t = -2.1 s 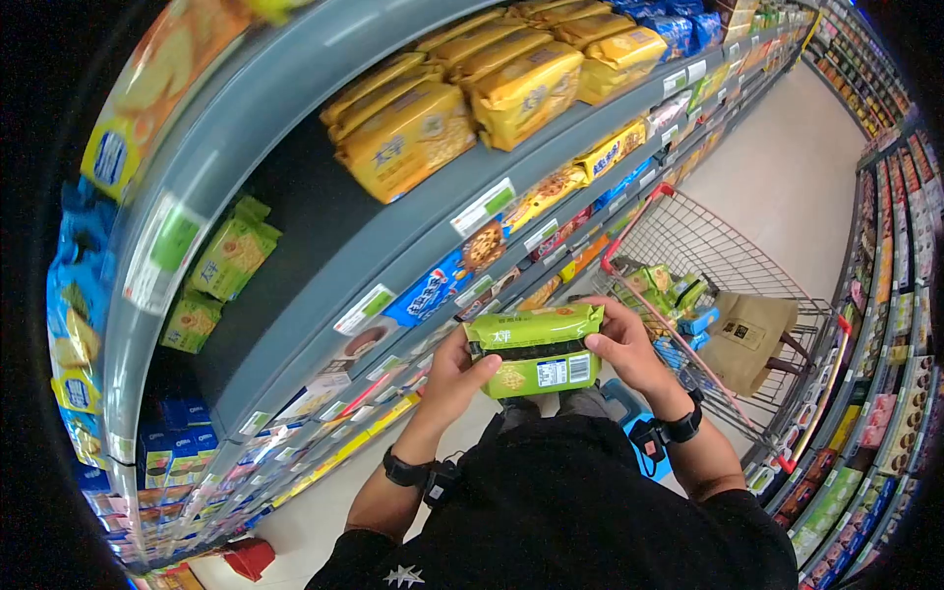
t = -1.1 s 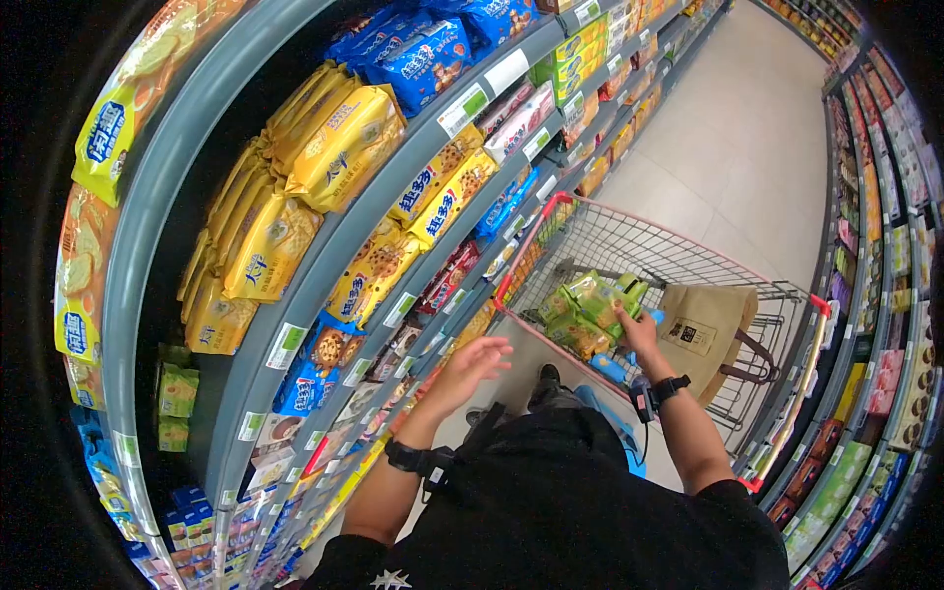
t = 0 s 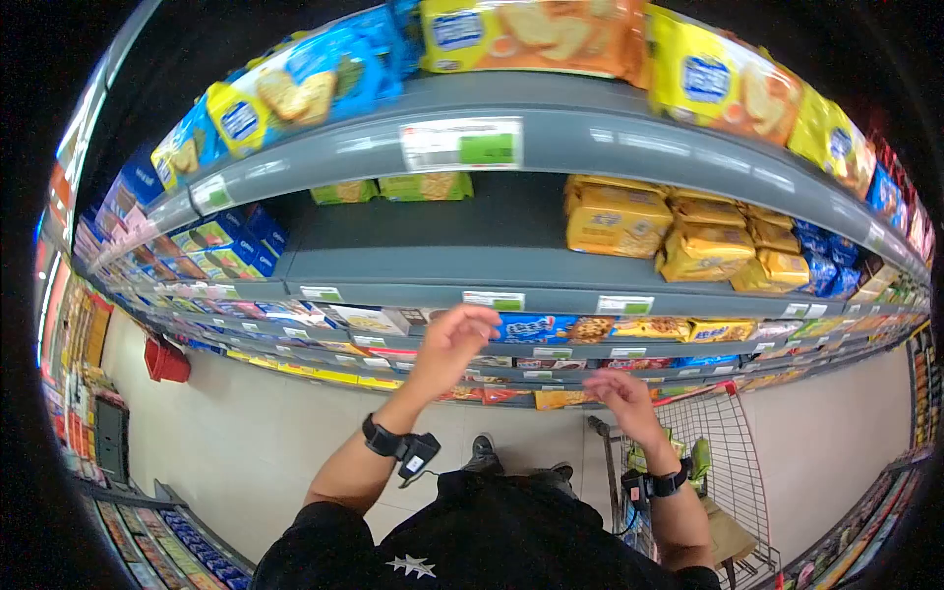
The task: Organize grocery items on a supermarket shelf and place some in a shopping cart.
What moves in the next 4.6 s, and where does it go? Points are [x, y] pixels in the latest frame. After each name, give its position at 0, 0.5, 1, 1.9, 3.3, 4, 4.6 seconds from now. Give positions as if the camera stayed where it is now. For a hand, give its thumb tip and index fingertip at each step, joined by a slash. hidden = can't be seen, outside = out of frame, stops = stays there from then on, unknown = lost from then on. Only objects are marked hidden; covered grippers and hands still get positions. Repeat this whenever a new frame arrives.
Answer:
green cracker pack: [425, 186] [419, 187] [420, 198] [418, 310] [693, 461] [673, 456] [673, 456]
left hand: [488, 332]/[495, 318] [368, 195]/[364, 176] [373, 197]/[376, 184] [368, 300]/[360, 257] [691, 394]/[699, 373] [692, 279]/[698, 229] [695, 287]/[691, 245]
right hand: [602, 390]/[594, 374] [440, 205]/[464, 181] [432, 193]/[444, 181] [452, 314]/[463, 301] [707, 467]/[697, 471] [676, 482]/[672, 477] [677, 471]/[676, 464]

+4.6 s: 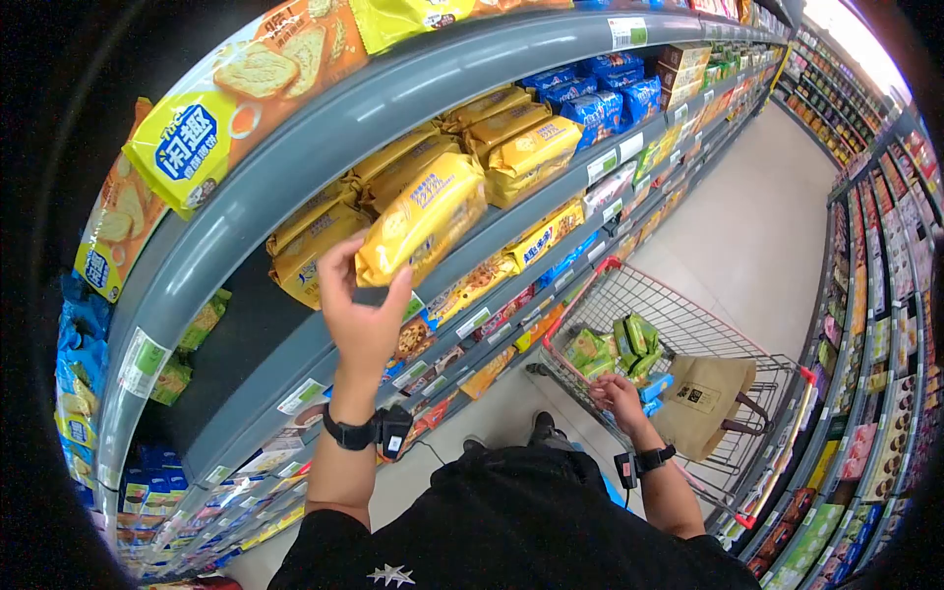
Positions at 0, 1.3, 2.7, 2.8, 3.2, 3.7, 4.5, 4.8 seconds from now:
yellow cracker pack: [422, 221] [569, 376] [537, 415] [557, 411] [649, 383] [623, 378] stops
yellow cracker pack: [531, 161] [531, 161] [531, 161] [531, 161] [531, 161] [531, 161] [601, 269] [581, 357]
left hand: [408, 272]/[366, 241] [552, 385]/[534, 341] [504, 416]/[507, 416] [521, 412]/[523, 412] [584, 391]/[584, 386] [571, 239]/[559, 208] [583, 304]/[610, 291] [565, 397]/[578, 375]
right hand: [605, 384]/[599, 379] [613, 377]/[598, 331] [562, 413]/[557, 400] [586, 406]/[580, 396] [662, 379]/[665, 379] [655, 375]/[652, 377] [659, 338]/[638, 337] [629, 349]/[607, 333]

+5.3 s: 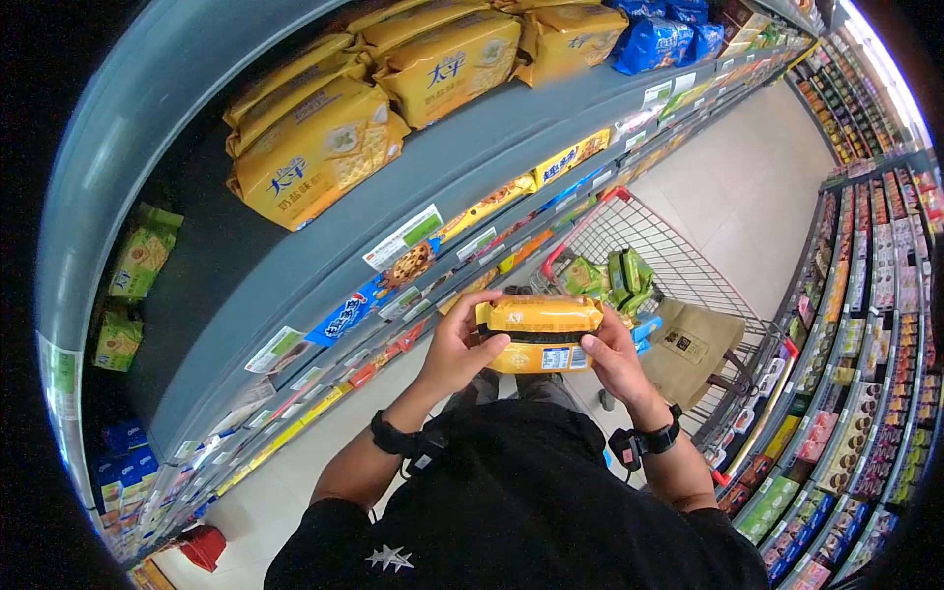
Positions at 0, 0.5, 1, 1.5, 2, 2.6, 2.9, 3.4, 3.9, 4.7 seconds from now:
yellow cracker pack: [538, 333] [522, 337] [562, 331] [632, 317] [646, 320] [635, 302] stops
yellow cracker pack: [319, 155] [319, 155] [319, 155] [319, 155] [319, 155] [319, 155] [319, 155] [319, 155] [316, 163] [336, 307]
left hand: [504, 338]/[497, 294] [478, 324]/[488, 301] [522, 314]/[537, 312] [608, 313]/[600, 296] [640, 295]/[634, 284] [584, 265]/[579, 247] [440, 272]/[416, 228] [265, 278]/[209, 229] [272, 281]/[205, 222] [251, 383]/[215, 334]
right hand: [582, 340]/[575, 299] [582, 349]/[586, 290] [589, 327]/[585, 309] [660, 313]/[650, 310] [663, 318]/[658, 321] [642, 267]/[637, 250] [586, 247]/[564, 214] [411, 209]/[386, 127] [373, 205]/[375, 110] [345, 311]/[358, 286]

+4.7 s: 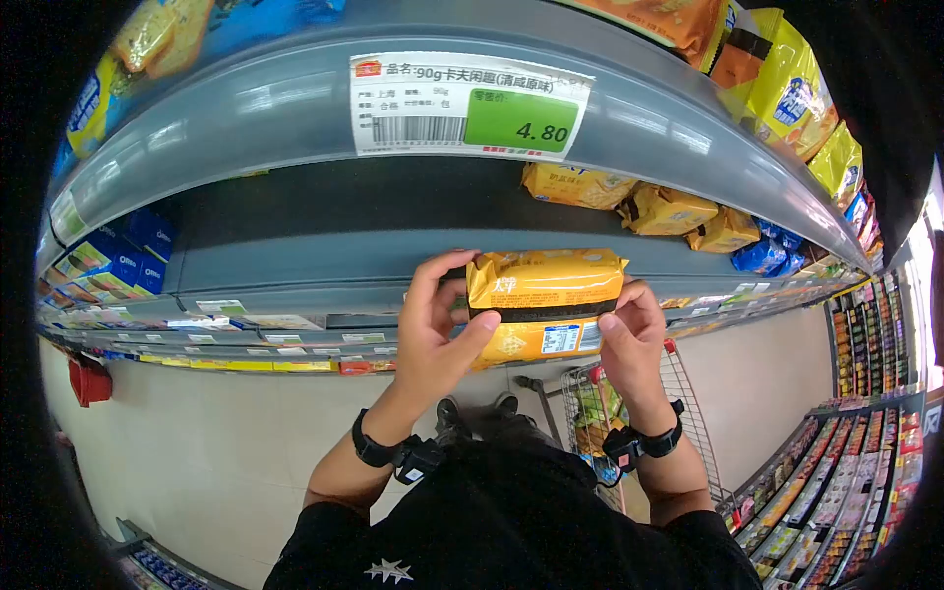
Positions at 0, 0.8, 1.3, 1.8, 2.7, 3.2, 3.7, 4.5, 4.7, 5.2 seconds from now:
yellow cracker pack: [544, 307] [648, 391] [650, 446] [653, 406] stops
blue cookie pack: [758, 257] [758, 257] [758, 257] [758, 257] [758, 257] [758, 257] [758, 257] [769, 260] [779, 271] [786, 319]
wire shopping cart with red trim: [642, 428] [642, 428] [642, 428] [672, 451] [673, 448] [693, 432] [700, 404] [717, 417] stops
left hand: [496, 314]/[470, 252] [644, 362]/[642, 359] [632, 423]/[630, 414] [625, 418]/[628, 407] [611, 373]/[615, 367] [664, 367]/[664, 359] [747, 325]/[755, 299] [768, 305]/[768, 258] [774, 308]/[765, 255] [774, 326]/[773, 291]
right hand: [599, 316]/[615, 308] [689, 412]/[697, 383] [662, 449]/[652, 452] [647, 443]/[645, 440] [644, 439]/[642, 451] [671, 426]/[674, 418] [697, 388]/[695, 380] [782, 290]/[789, 267] [787, 302]/[798, 278] [795, 336]/[799, 324]

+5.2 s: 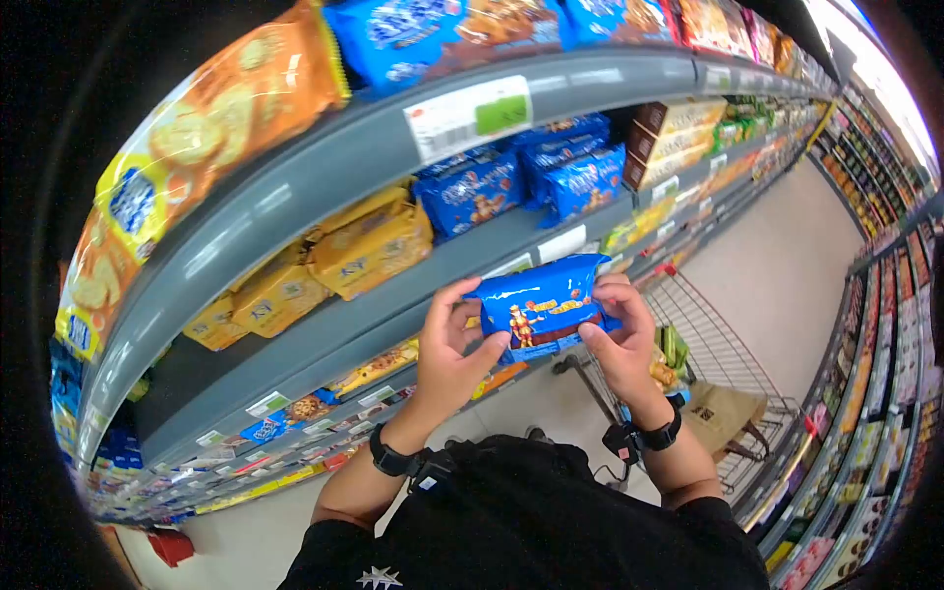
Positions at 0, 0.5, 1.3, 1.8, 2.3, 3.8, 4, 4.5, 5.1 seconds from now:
blue cookie pack: [540, 307] [613, 332] [534, 365] [555, 392] [617, 394] [661, 407] stops
blue cookie pack: [586, 183] [586, 183] [586, 183] [586, 183] [586, 183] [586, 183] [586, 183] [613, 217] [658, 285]
left hand: [507, 337]/[477, 280] [602, 344]/[583, 292] [497, 367]/[491, 322] [521, 370]/[526, 335] [631, 374]/[624, 360] [743, 395]/[767, 285] [586, 239]/[562, 191] [576, 239]/[552, 198] [645, 297]/[612, 247]
right hand: [583, 325]/[593, 293] [663, 343]/[673, 311] [585, 366]/[569, 335] [589, 405]/[576, 371] [658, 376]/[652, 377] [655, 252]/[657, 211] [656, 213]/[659, 168] [656, 217]/[646, 181] [690, 303]/[702, 280]

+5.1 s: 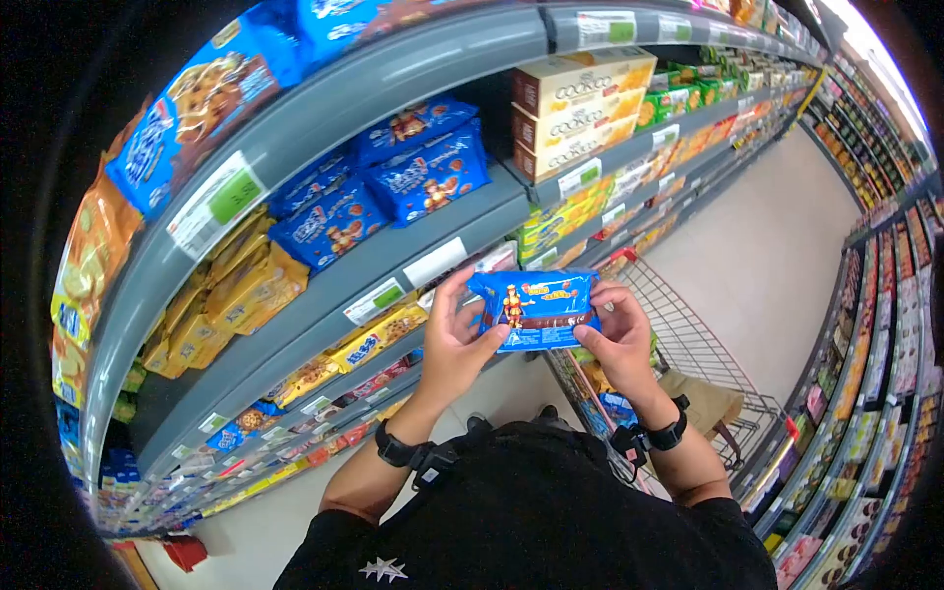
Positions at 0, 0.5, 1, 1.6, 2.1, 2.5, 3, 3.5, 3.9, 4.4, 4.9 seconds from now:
blue cookie pack: [534, 310] [596, 328] [628, 380] [630, 393] [616, 413] [616, 413] [616, 413] hidden hidden hidden hidden
blue cookie pack: [432, 177] [432, 177] [432, 177] [432, 177] [432, 177] [428, 177] [426, 178] [504, 304] [584, 372] [642, 366] [653, 359]
left hand: [508, 328]/[472, 268] [565, 324]/[554, 289] [626, 373]/[621, 370] [565, 336]/[562, 320] [423, 266]/[402, 217] [366, 188]/[347, 154] [361, 186]/[349, 154] [489, 334]/[474, 300] [566, 373]/[581, 354] [645, 347]/[644, 327] [668, 348]/[658, 315]
right hand: [575, 332]/[595, 302] [645, 355]/[644, 320] [659, 374]/[654, 371] [638, 387]/[646, 378] [551, 255]/[530, 214] [462, 120]/[469, 95] [458, 142]/[461, 109] [550, 322]/[544, 280] [649, 350]/[622, 330] [692, 379]/[699, 343] [703, 372]/[712, 337]

